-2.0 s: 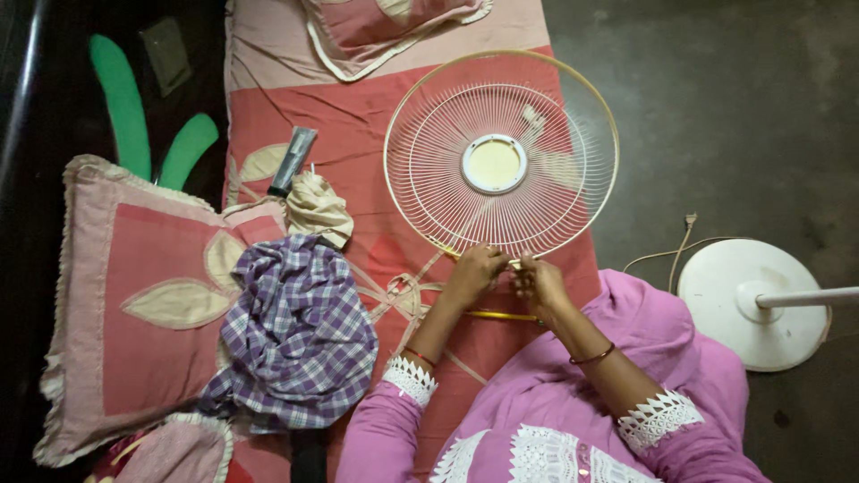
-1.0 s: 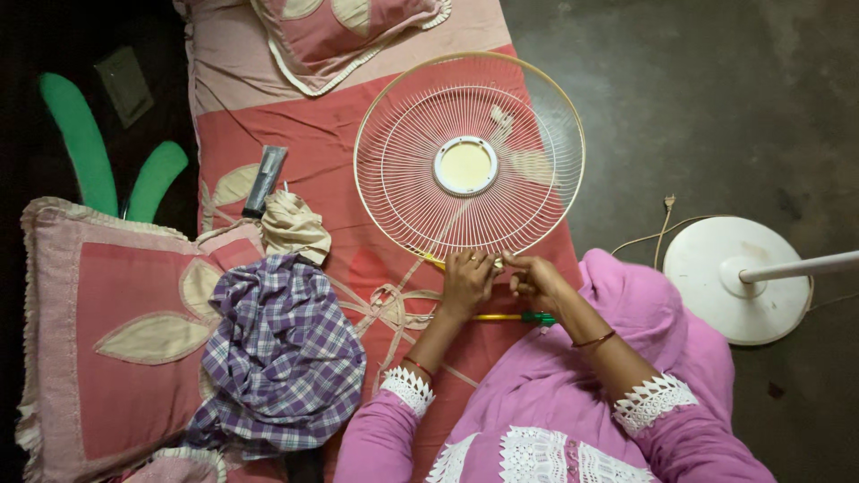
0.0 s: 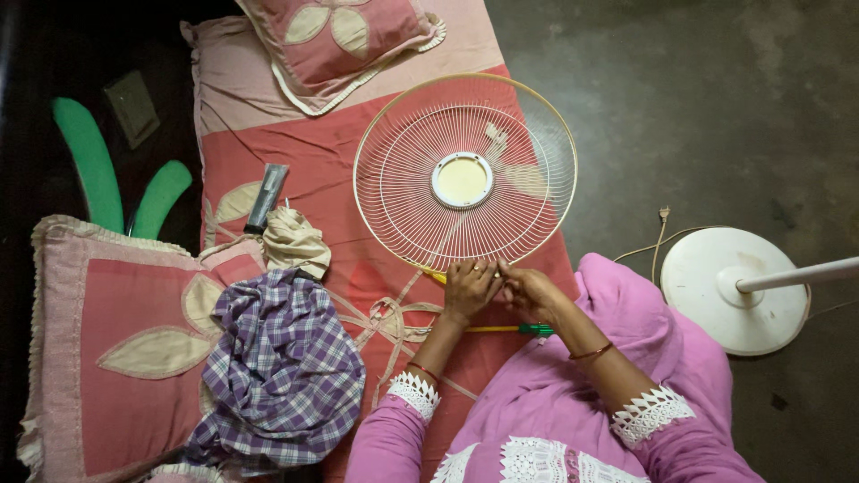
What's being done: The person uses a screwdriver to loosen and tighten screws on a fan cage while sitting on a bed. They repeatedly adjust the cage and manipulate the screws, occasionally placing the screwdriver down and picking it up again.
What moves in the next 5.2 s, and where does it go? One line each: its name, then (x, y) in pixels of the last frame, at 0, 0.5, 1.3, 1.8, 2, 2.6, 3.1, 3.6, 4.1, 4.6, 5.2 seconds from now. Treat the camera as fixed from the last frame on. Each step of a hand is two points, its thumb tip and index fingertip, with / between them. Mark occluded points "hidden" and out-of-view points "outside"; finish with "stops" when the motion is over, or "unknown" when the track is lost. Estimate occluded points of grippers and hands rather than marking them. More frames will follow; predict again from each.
left hand: (503, 276)/(495, 262) (509, 279)/(497, 266) (510, 280)/(499, 266) (509, 281)/(499, 268) (507, 279)/(498, 266) (510, 279)/(499, 270) (513, 280)/(500, 269) (494, 273)/(480, 260) (491, 273)/(477, 264) (523, 273)/(514, 266) (525, 272)/(515, 269)
right hand: (503, 261)/(501, 278) (557, 214)/(556, 219) (558, 218)/(564, 223) (559, 221)/(563, 225) (557, 218)/(561, 224) (571, 211)/(576, 211) (573, 211)/(581, 213) (561, 198)/(576, 199) (557, 206)/(569, 205) (504, 227)/(510, 207) (420, 262)/(419, 260)

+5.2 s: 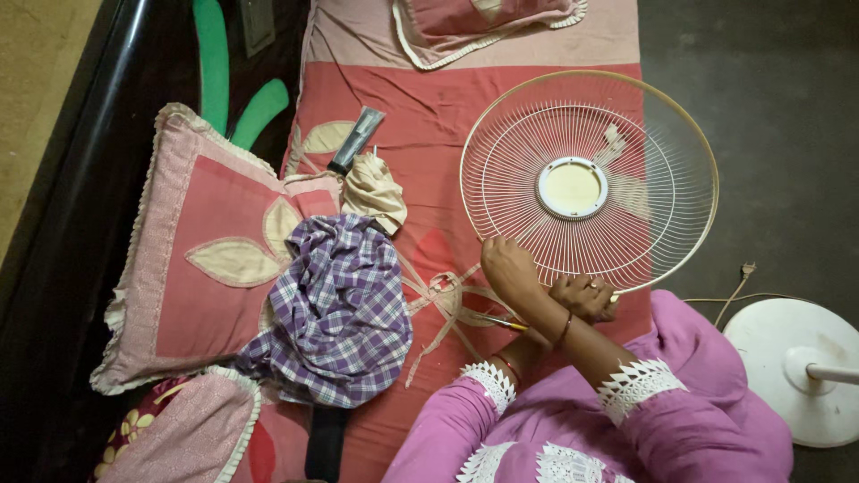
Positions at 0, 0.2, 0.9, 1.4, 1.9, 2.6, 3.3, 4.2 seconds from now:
white wire fan cage with yellow rim: (582, 184) (585, 185) (578, 190) (580, 191) (583, 190) (617, 134) (616, 164) (662, 219)
long yellow screwdriver with green handle: (514, 326) (514, 326) (514, 326) (514, 326) (514, 326) (514, 326) (617, 315) outside
left hand: (609, 299)/(598, 293) (610, 300)/(599, 293) (613, 299)/(601, 297) (616, 304)/(603, 300) (618, 303)/(602, 289) (625, 147)/(603, 139) (609, 40)/(591, 76) (671, 92)/(651, 112)
right hand: (496, 256)/(496, 253) (494, 254)/(493, 254) (476, 244)/(476, 243) (474, 252)/(475, 256) (494, 260)/(495, 238) (573, 331)/(576, 313) (640, 313)/(648, 296) outside

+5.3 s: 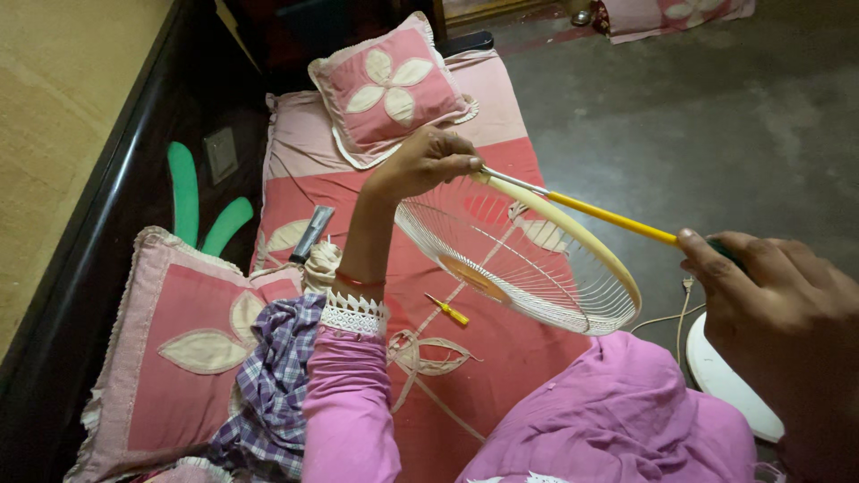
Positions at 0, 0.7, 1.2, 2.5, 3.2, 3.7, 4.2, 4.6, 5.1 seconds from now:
white wire fan cage with yellow rim: (517, 255) (513, 247) (523, 245) (522, 242) (523, 242) (526, 242) stops
long yellow screwdriver with green handle: (607, 216) (593, 227) (650, 183) (680, 209) (686, 181) (693, 200) (699, 192) (696, 211) (704, 205)
left hand: (479, 164)/(483, 173) (479, 161)/(501, 156) (502, 165)/(511, 147) (529, 172)/(530, 153) (528, 173)/(531, 157) (539, 181)/(535, 169) (541, 180)/(539, 172) (549, 178)/(549, 163) (541, 184)/(548, 165)
right hand: (698, 259)/(687, 237) (686, 275)/(696, 247) (763, 203)/(764, 177) (753, 216)/(752, 252) (794, 223)/(800, 181) (780, 252)/(805, 213) (782, 234)/(791, 211) (773, 244)/(783, 261) (802, 256)/(819, 221)

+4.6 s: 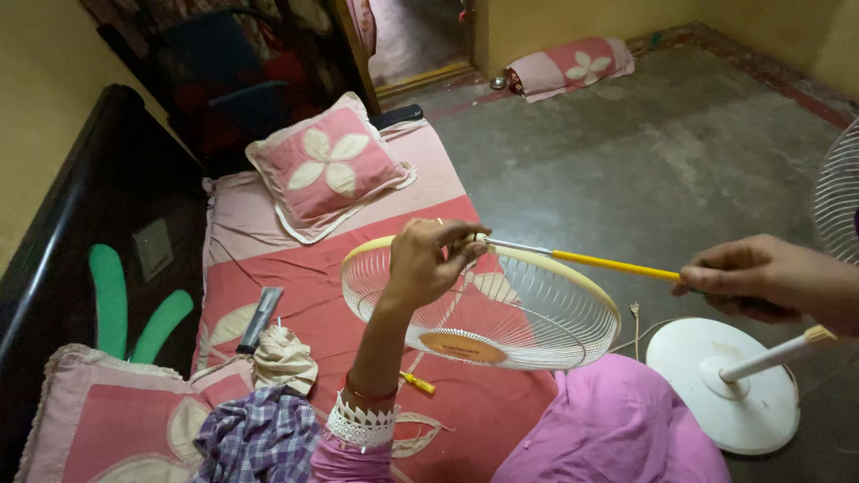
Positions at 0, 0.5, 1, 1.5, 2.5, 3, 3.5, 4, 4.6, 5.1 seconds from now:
long yellow screwdriver with green handle: (615, 264) (622, 260) (622, 270) (619, 285) (625, 272) (608, 277) (609, 270) (613, 267) (613, 295) (616, 300)
left hand: (487, 245)/(484, 231) (481, 252)/(483, 234) (482, 261)/(481, 247) (480, 259)/(478, 244) (489, 272)/(484, 246) (477, 248)/(478, 238) (482, 237)/(480, 230) (480, 246)/(477, 235) (467, 261)/(477, 248) (481, 259)/(485, 246)
right hand: (684, 278)/(695, 291) (708, 287)/(713, 257) (708, 291)/(715, 264) (705, 301)/(710, 318) (710, 304)/(720, 276) (678, 304)/(690, 296) (695, 316)/(707, 283) (697, 303)/(705, 273) (694, 315)/(688, 313) (683, 332)/(687, 329)

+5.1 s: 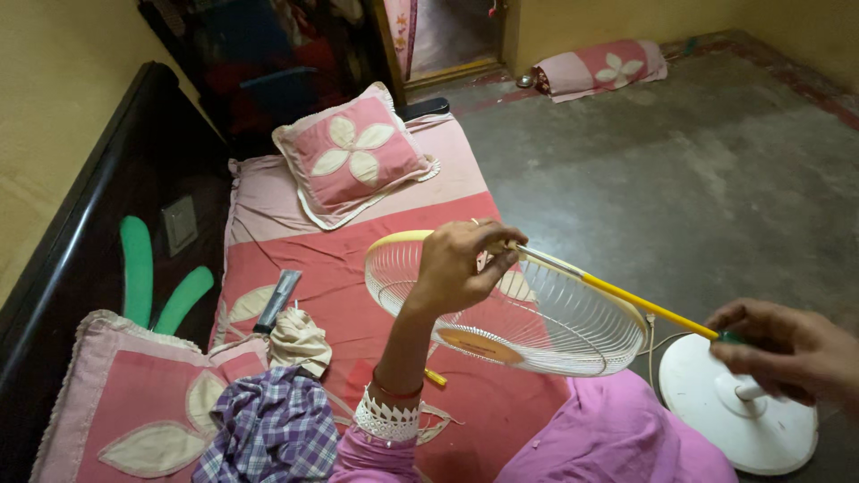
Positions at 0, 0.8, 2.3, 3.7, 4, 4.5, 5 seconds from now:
white wire fan cage with yellow rim: (507, 305) (503, 301) (490, 267) (472, 256) (473, 262) (486, 273) (496, 290)
long yellow screwdriver with green handle: (644, 305) (651, 282) (650, 260) (622, 281) (620, 291) (684, 342) (628, 304)
left hand: (517, 253)/(522, 240) (518, 243)/(517, 232) (497, 171)/(496, 169) (465, 153)/(463, 151) (462, 162)/(458, 160) (475, 183)/(477, 178) (492, 204)/(497, 200)
right hand: (714, 341)/(717, 339) (732, 320)/(741, 302) (706, 311)/(718, 283) (644, 324)/(649, 311) (654, 341)/(662, 324) (736, 393)/(744, 375) (694, 371)/(707, 340)

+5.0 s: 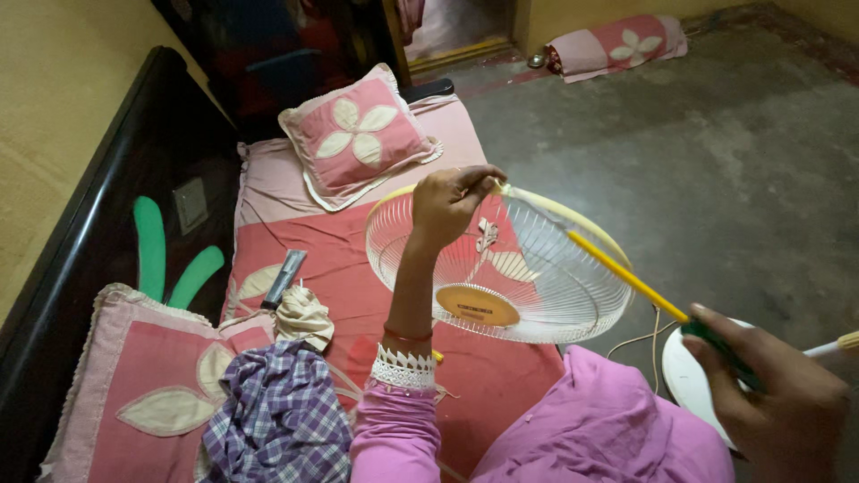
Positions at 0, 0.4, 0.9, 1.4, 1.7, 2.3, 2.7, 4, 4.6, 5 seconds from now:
white wire fan cage with yellow rim: (498, 264) (504, 276) (500, 284) (500, 284) (500, 279) (499, 274) (499, 273) (501, 267) stops
long yellow screwdriver with green handle: (628, 278) (611, 268) (602, 281) (596, 290) (599, 288) (630, 254) (629, 261) (648, 253) (634, 251) (643, 245)
left hand: (495, 179)/(500, 175) (480, 196)/(491, 189) (478, 209)/(487, 201) (482, 208)/(495, 203) (476, 192)/(497, 197) (497, 203)/(510, 192) (501, 202)/(512, 189) (512, 196)/(524, 186) (508, 197)/(516, 185) (512, 202)/(517, 184)
right hand: (691, 343)/(705, 312) (678, 323)/(691, 293) (667, 333)/(678, 303) (685, 378)/(677, 341) (666, 359)/(672, 327) (716, 313)/(727, 283) (692, 320)/(714, 295) (727, 307)/(739, 282) (703, 314)/(716, 279) (724, 298)/(738, 265)

